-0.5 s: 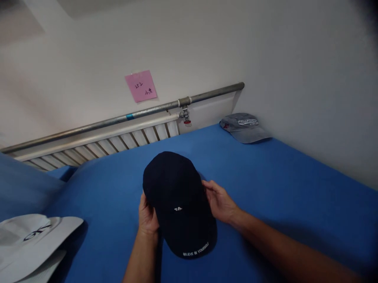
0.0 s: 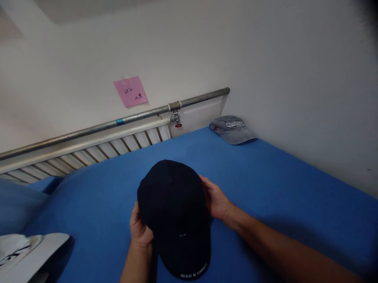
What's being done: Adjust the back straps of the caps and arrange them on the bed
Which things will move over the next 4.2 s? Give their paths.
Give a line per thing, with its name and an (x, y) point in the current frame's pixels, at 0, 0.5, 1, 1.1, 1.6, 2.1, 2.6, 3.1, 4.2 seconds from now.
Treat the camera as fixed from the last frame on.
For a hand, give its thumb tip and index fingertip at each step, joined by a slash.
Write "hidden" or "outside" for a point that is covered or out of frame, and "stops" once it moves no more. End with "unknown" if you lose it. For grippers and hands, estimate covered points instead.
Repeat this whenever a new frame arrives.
dark navy baseball cap: (175, 214) (178, 217) (179, 222) (181, 220) (184, 216) (182, 222) (185, 226) (186, 213) (178, 212)
left hand: (145, 202)/(147, 193) (143, 196)/(150, 189) (139, 193)/(152, 187) (142, 191)/(156, 185) (153, 201)/(153, 191) (151, 208)/(160, 200) (146, 207)/(170, 201) (156, 196)/(166, 189) (154, 199)/(154, 189)
right hand: (196, 176)/(190, 179) (197, 174)/(192, 176) (193, 180)/(194, 184) (195, 178)/(194, 181) (200, 177)/(200, 179) (197, 179)/(197, 182) (199, 180)/(198, 181) (203, 175)/(201, 177) (201, 171)/(193, 175)

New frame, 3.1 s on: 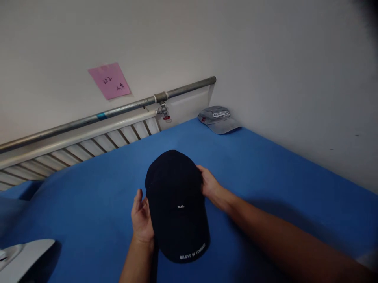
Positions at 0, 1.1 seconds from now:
left hand: (145, 190)/(154, 183) (144, 193)/(143, 184)
right hand: (191, 166)/(189, 168) (189, 162)/(181, 166)

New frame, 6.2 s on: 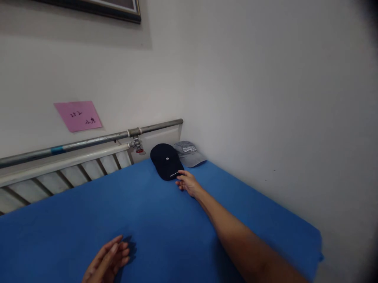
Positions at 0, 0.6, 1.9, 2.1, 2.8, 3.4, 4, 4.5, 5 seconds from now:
white CK baseball cap: hidden hidden hidden outside (140, 241) (125, 267) outside outside outside
right hand: (178, 177)/(177, 172) (178, 178)/(178, 173) (155, 221)/(152, 224) (153, 222)/(152, 223) (159, 224)/(153, 214) (145, 248)/(151, 242) outside (127, 273)/(126, 279) (133, 262)/(131, 256)

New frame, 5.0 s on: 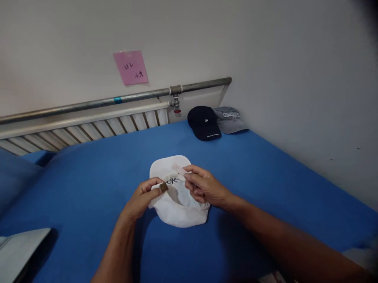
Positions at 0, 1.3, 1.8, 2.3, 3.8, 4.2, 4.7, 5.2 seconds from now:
left hand: (165, 187)/(164, 191) (165, 187)/(165, 188) (166, 186)/(166, 188) (167, 187)/(167, 189) (169, 196)/(167, 187) (170, 195)/(166, 189) (170, 191)/(170, 193) (172, 198)/(166, 202)
right hand: (183, 175)/(180, 174) (177, 188)/(176, 189) (176, 188)/(176, 189) (175, 191)/(174, 191) (179, 193)/(178, 186) (180, 197)/(176, 189) (173, 196)/(178, 200) (173, 200)/(178, 202)

